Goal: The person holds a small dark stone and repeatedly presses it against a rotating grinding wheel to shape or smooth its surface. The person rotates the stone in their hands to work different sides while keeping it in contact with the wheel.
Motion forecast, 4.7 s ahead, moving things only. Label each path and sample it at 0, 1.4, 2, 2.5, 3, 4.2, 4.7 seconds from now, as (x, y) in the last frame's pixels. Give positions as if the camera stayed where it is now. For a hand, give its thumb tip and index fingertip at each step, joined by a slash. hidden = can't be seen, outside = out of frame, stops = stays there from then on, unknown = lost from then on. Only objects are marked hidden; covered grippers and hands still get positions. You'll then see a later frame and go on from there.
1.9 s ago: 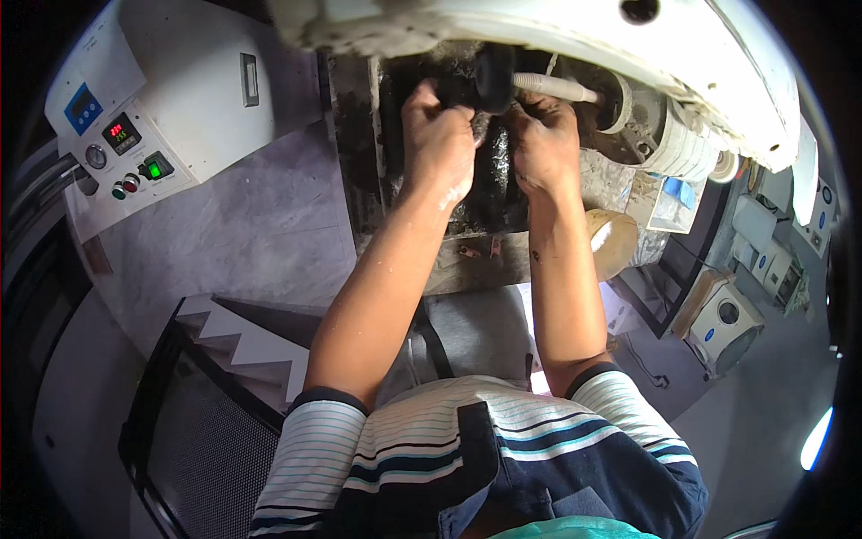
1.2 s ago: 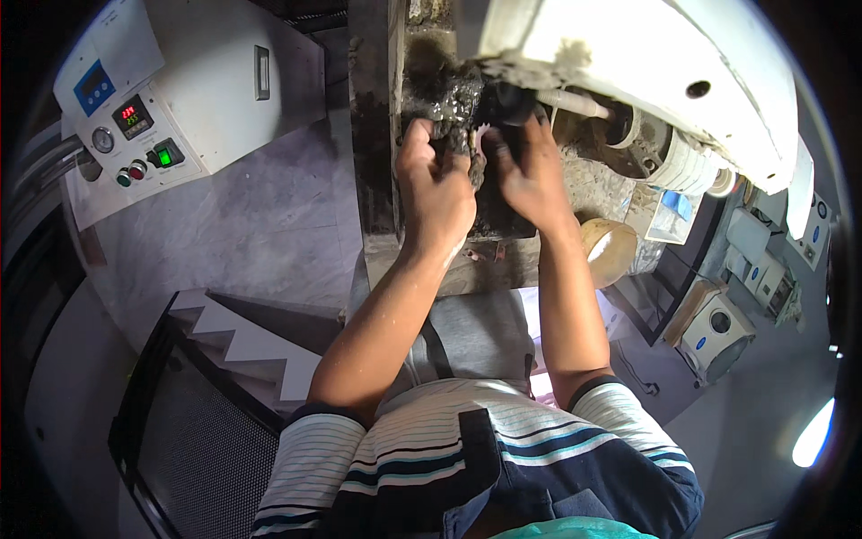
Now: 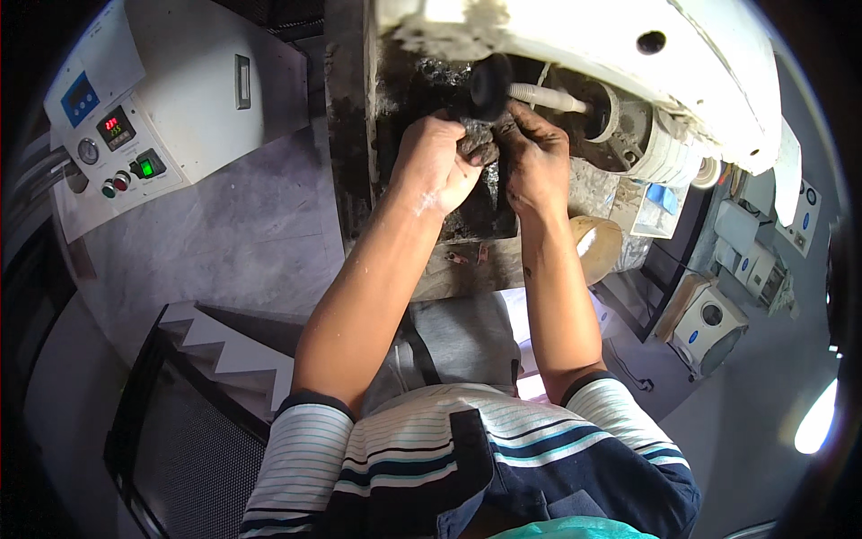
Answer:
small mud-coated pink workpiece (stone or denture): (488, 131) (484, 125) (489, 125) (486, 122) (485, 126) (465, 153) (488, 125)
left hand: (460, 123)/(472, 107) (464, 116)/(467, 100) (470, 115)/(475, 94) (467, 113)/(471, 97) (469, 122)/(472, 98) (456, 147)/(467, 115) (467, 106)/(473, 97)
right hand: (497, 119)/(491, 104) (500, 117)/(490, 95) (501, 118)/(493, 98) (503, 113)/(497, 94) (500, 120)/(493, 100) (502, 191)/(505, 144) (500, 112)/(496, 100)

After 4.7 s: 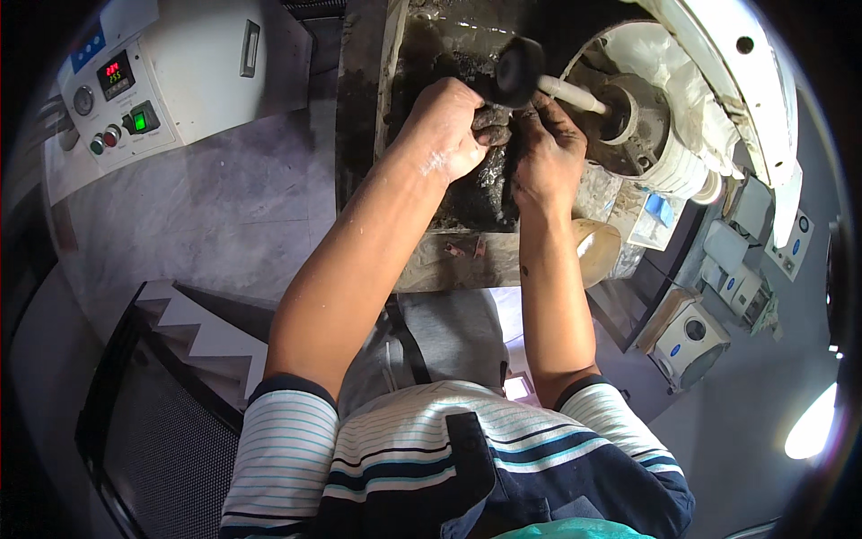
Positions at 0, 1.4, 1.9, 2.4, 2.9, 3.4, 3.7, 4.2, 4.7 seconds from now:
left hand: (483, 93)/(491, 85) (485, 97)/(483, 79) (486, 101)/(494, 69) (492, 112)/(498, 84) (490, 102)/(495, 74) (486, 101)/(496, 72) stops

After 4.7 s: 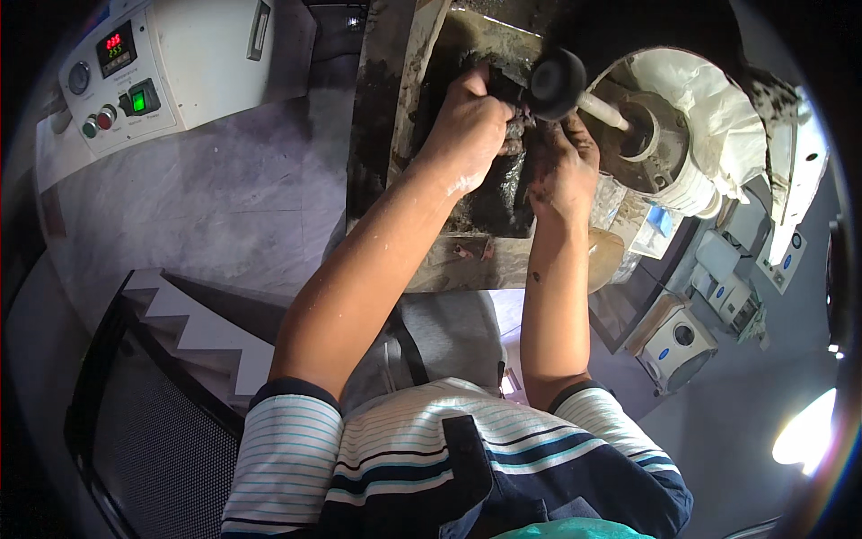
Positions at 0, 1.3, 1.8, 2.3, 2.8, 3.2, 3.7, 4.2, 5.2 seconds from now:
left hand: (508, 112)/(526, 82) (506, 122)/(528, 97) (510, 117)/(531, 83) (509, 106)/(527, 83) (500, 118)/(519, 107) (507, 109)/(523, 100) (498, 93)/(507, 90) (510, 118)/(534, 94) (508, 114)/(533, 89)
right hand: (546, 117)/(544, 96) (541, 127)/(542, 116) (542, 120)/(541, 108) (546, 114)/(545, 100) (546, 134)/(547, 126) (546, 130)/(545, 122) (543, 120)/(541, 105) (544, 132)/(546, 123) (546, 120)/(547, 110)

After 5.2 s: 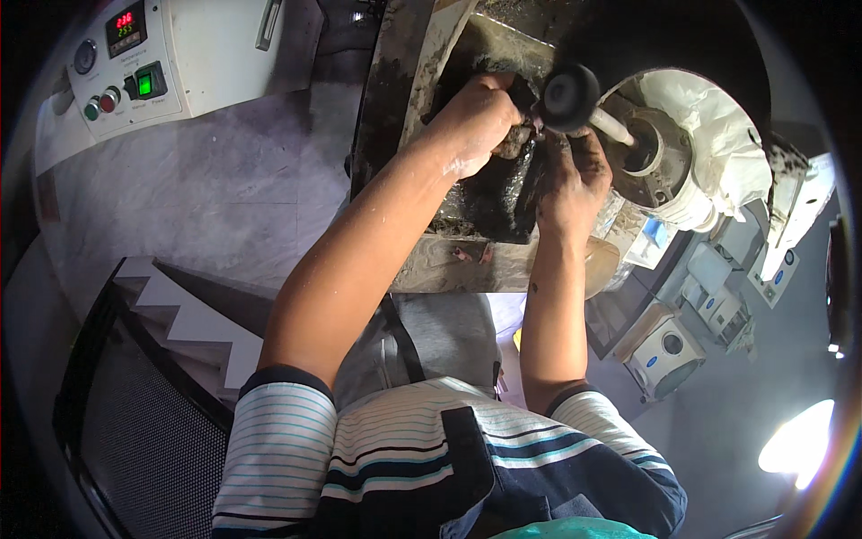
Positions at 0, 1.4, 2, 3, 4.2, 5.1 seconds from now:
left hand: (518, 122)/(544, 99) (517, 122)/(541, 101) (516, 136)/(543, 101) (521, 119)/(538, 98) (513, 122)/(534, 100) (507, 145)/(522, 123)
right hand: (555, 131)/(557, 120) (552, 131)/(556, 121) (556, 146)/(560, 141) (560, 125)/(559, 106) (551, 117)/(553, 101) (553, 148)/(551, 135)

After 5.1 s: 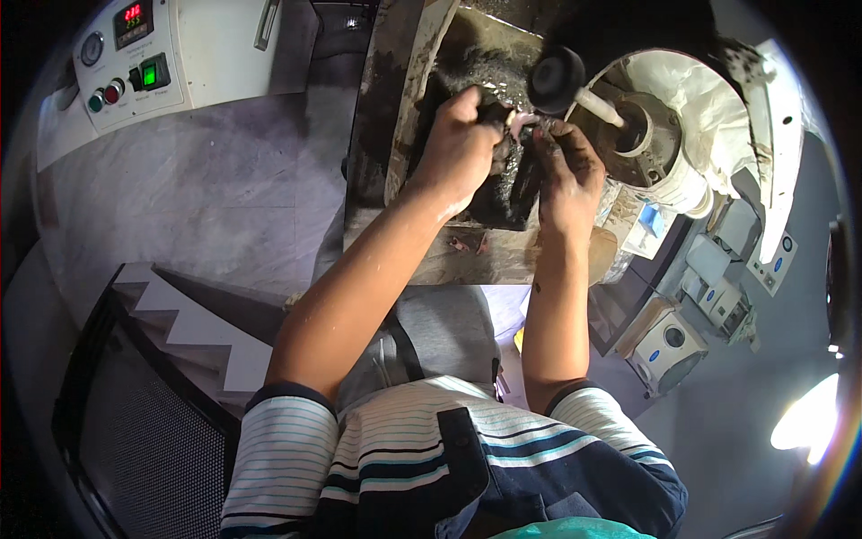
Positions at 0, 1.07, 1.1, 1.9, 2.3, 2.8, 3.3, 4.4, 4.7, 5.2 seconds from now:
small mud-coated pink workpiece (stone or denture): (521, 124) (490, 146) (520, 158) (527, 137) (479, 125) (483, 95) (472, 84) (465, 79) (466, 83) (460, 91)
left hand: (500, 131)/(514, 109) (510, 137)/(518, 130) (510, 135)/(518, 129) (513, 135)/(519, 118) (476, 127)/(485, 111) (483, 108)/(496, 71) (461, 76)/(458, 57) (449, 51)/(457, 48) (444, 57)/(454, 54) (457, 92)/(461, 79)
right hand: (545, 134)/(543, 121) (475, 182)/(478, 162) (477, 173)/(486, 146) (451, 182)/(460, 166) (533, 166)/(536, 135) (511, 117)/(510, 99) (511, 99)/(512, 85) (497, 101)/(494, 87) (492, 101)/(492, 90) (468, 197)/(483, 164)

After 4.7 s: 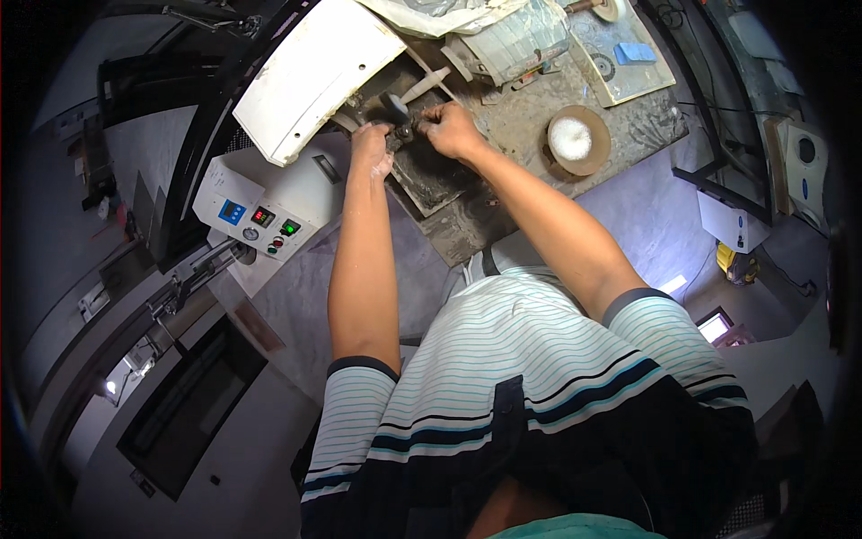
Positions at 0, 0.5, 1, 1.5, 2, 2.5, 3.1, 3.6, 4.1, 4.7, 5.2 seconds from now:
small mud-coated pink workpiece (stone or denture): (404, 129) (405, 136) (408, 134) (408, 130) (399, 141) (402, 157) (411, 157) (417, 150) (409, 151) (411, 118) (402, 132)
black swing-arm desk lamp: hidden hidden hidden hidden outside (304, 133) (412, 126) stops
left hand: (385, 130)/(388, 123) (403, 138)/(399, 131) (411, 134)/(407, 130) (408, 130)/(404, 126) (400, 140)/(398, 137) (401, 154)/(400, 154) (415, 158)/(411, 152) (422, 152)/(416, 144) (411, 149)/(404, 142) (407, 123)/(408, 121) (393, 138)/(389, 135)
right hand: (415, 127)/(419, 117) (442, 181)/(443, 157) unknown

